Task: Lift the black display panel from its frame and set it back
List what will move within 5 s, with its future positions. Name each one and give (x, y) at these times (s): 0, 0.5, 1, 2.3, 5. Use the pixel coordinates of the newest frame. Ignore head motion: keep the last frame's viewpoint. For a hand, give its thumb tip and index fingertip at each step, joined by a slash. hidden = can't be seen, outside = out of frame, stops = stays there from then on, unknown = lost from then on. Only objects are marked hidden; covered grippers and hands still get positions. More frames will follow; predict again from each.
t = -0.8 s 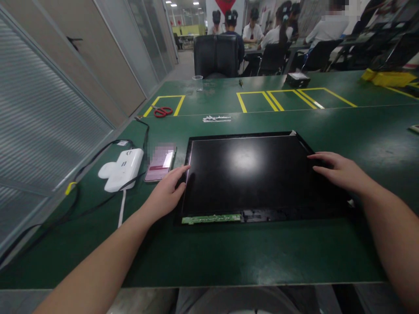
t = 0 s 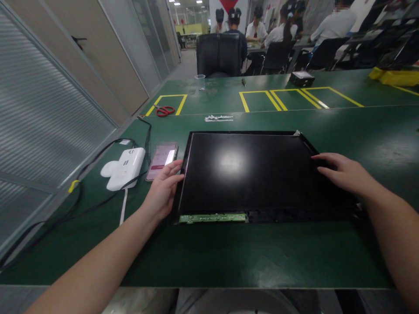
left hand: (183, 177)/(184, 161) (191, 175)/(184, 161) (189, 176)/(194, 167) (197, 192)/(195, 158) (204, 207)/(212, 191)
right hand: (316, 168)/(310, 160) (316, 168)/(310, 160) (316, 168)/(310, 160) (319, 160)/(319, 157) unknown

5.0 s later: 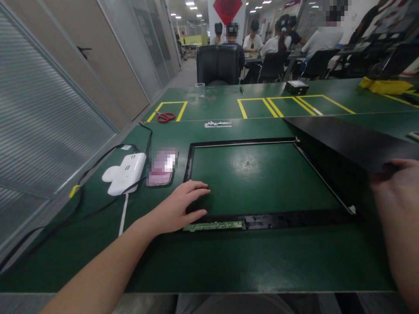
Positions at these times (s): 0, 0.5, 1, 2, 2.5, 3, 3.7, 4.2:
black display panel: hidden (362, 143) (359, 142) (309, 142) (273, 163) (235, 167) (241, 172) (243, 173)
left hand: (204, 211)/(212, 194) (203, 209)/(211, 195) (203, 209)/(212, 195) (188, 176)/(188, 162) (188, 177)/(192, 167) (163, 167)/(168, 158) (181, 174)/(182, 166) (185, 174)/(187, 166)

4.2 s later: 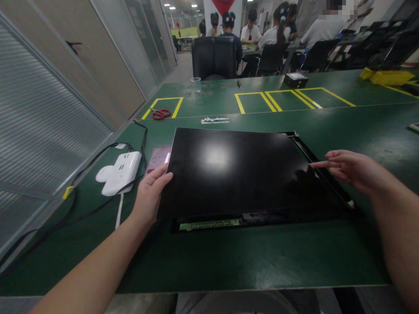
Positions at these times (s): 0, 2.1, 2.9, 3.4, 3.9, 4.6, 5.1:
left hand: (177, 173)/(180, 165) (193, 181)/(195, 171) (189, 181)/(192, 172) (187, 182)/(191, 171) (184, 181)/(188, 169) (190, 182)/(186, 167) (191, 183)/(186, 165)

